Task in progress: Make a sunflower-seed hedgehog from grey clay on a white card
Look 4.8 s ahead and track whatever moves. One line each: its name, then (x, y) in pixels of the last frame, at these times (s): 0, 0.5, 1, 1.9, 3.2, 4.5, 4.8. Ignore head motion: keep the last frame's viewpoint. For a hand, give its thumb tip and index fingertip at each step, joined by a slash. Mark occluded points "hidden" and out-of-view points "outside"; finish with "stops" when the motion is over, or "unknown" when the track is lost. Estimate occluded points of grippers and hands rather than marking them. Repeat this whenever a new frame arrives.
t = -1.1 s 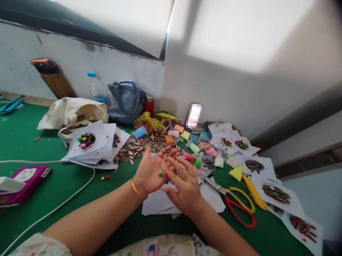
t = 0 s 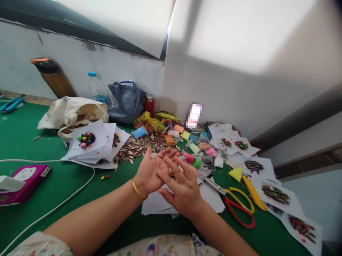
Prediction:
small green clay ball: hidden hidden (160, 172) (166, 178) hidden (168, 170) (168, 170)
left hand: (152, 147)/(169, 148) (153, 147)/(170, 149) (153, 146)/(171, 148) (158, 148)/(177, 153) (161, 170)/(163, 171) (162, 167)/(162, 168) (165, 155)/(161, 160)
right hand: (160, 190)/(159, 173) (158, 193)/(158, 172) (164, 188)/(163, 169) (171, 177)/(168, 176) (170, 167)/(168, 168) (195, 158)/(198, 155) (201, 157)/(201, 155)

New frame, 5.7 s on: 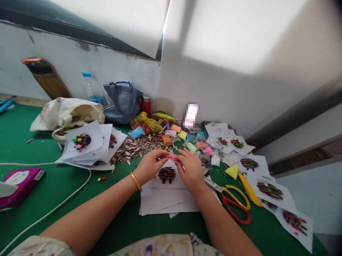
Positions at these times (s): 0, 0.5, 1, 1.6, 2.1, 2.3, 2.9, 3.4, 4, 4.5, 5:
bag of red clay: (173, 158) (173, 160) (173, 163) (177, 164) (177, 165) (178, 165) (179, 166) (179, 165) (189, 157) stops
bag of pale green clay: (191, 147) (191, 147) (191, 147) (191, 147) (191, 147) (191, 147) (191, 147) (191, 147) (191, 147) (185, 142) (178, 164)
left hand: (169, 158)/(170, 155) (171, 161)/(173, 160) (169, 165)/(169, 166) (169, 163)/(169, 165) (170, 163)/(167, 164) (170, 162)/(170, 163) (170, 163)/(169, 163) (169, 162)/(169, 164) (169, 158)/(172, 158) (167, 155)/(170, 155) (169, 161)/(174, 160)
right hand: (178, 162)/(175, 158) (176, 166)/(173, 162) (174, 169)/(169, 167) (176, 169)/(174, 156) (176, 169)/(173, 158) (177, 168)/(173, 158) (178, 168)/(174, 157) (176, 168)/(174, 159) (190, 149)/(191, 147) (188, 145)/(187, 140) (178, 166)/(174, 158)

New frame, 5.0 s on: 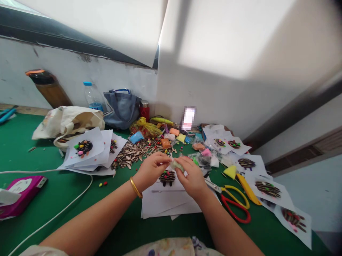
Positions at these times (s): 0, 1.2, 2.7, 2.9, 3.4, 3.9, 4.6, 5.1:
bag of pale green clay: (177, 166) (179, 172) (181, 169) (182, 165) (180, 167) (180, 162) (182, 162) (185, 162)
small pale green clay ball: hidden hidden hidden (171, 160) (170, 156) (169, 151) (166, 166) (162, 178)
left hand: (169, 163)/(174, 162) (174, 170)/(173, 173) (170, 163)/(171, 165) (170, 162)/(170, 162) (171, 164)/(173, 162) (168, 155)/(169, 152) (177, 169)/(175, 162) (157, 154)/(173, 157)
right hand: (178, 168)/(173, 160) (179, 172)/(174, 161) (177, 171)/(176, 160) (180, 168)/(178, 158) (180, 170)/(175, 160) (182, 166)/(180, 160) (175, 173)/(172, 167) (167, 179)/(161, 170)

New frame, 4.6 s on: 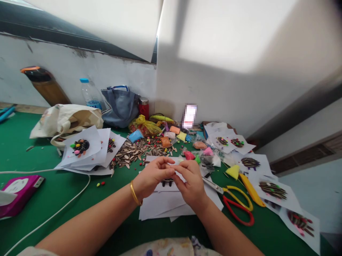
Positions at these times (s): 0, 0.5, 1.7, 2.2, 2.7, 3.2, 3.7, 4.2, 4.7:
small pale green clay ball: (164, 167) (161, 179) hidden (158, 177) (171, 171) (181, 165) (173, 175) stops
left hand: (176, 170)/(175, 162) (156, 154)/(172, 157) (146, 149)/(165, 149) (146, 149)/(164, 149) (147, 150)/(165, 151) (141, 144)/(156, 144) stops
right hand: (174, 174)/(171, 167) (166, 180)/(159, 171) (156, 198)/(154, 180) (161, 190)/(157, 175) (161, 189)/(156, 178) (183, 166)/(182, 165) (175, 175)/(173, 174) stops

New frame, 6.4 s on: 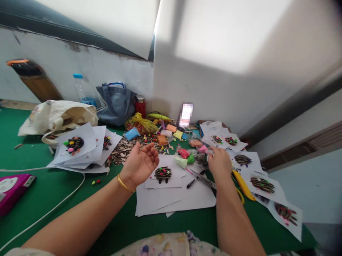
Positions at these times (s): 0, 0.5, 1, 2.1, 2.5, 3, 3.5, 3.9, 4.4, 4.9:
bag of white clay: (211, 152) (211, 153) (176, 159) (171, 167) (171, 168) (171, 168) (172, 165) (175, 162) (172, 158) (169, 155)
small white clay ball: hidden hidden hidden hidden hidden hidden hidden hidden (159, 152) (166, 163)
left hand: (141, 143)/(152, 144) (142, 143)/(151, 144) (169, 163)/(171, 160) (167, 166)/(167, 166) (166, 167)/(165, 170) (166, 165)/(165, 168) (165, 160)/(168, 159) (163, 157)/(164, 156) (160, 150)/(159, 157) (166, 156)/(172, 158)
right hand: (211, 154)/(210, 148) (213, 157)/(216, 152) (178, 165)/(176, 156) (171, 170)/(168, 163) (171, 171)/(167, 164) (171, 171)/(168, 163) (171, 169)/(170, 161) (174, 166)/(175, 159) (179, 158)/(174, 148) (170, 166)/(166, 165)

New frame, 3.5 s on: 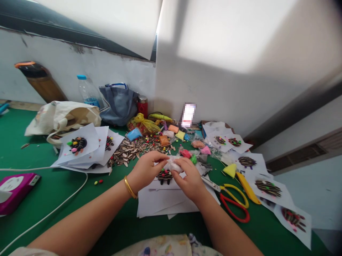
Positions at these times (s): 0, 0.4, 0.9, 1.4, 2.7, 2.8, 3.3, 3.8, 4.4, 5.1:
bag of white clay: (174, 166) (177, 163) (174, 159) (171, 156) stops
small white clay ball: hidden hidden (161, 152) (168, 164) hidden hidden (158, 173) (162, 177) (175, 175) (169, 178)
left hand: (167, 161)/(170, 160) (165, 158)/(165, 157) (162, 150)/(161, 158) (168, 156)/(174, 158) (147, 148)/(165, 148) (146, 147)/(165, 147) (148, 148)/(166, 148) (151, 149)/(170, 151) (138, 140)/(154, 140) (138, 140)/(155, 141)
right hand: (173, 170)/(172, 162) (176, 167)/(177, 160) (181, 159)/(176, 149) (172, 167)/(168, 166) (156, 189)/(156, 168) (155, 192)/(153, 172) (161, 182)/(157, 172) (166, 176)/(164, 177) (179, 177)/(176, 178) (172, 179)/(170, 181)

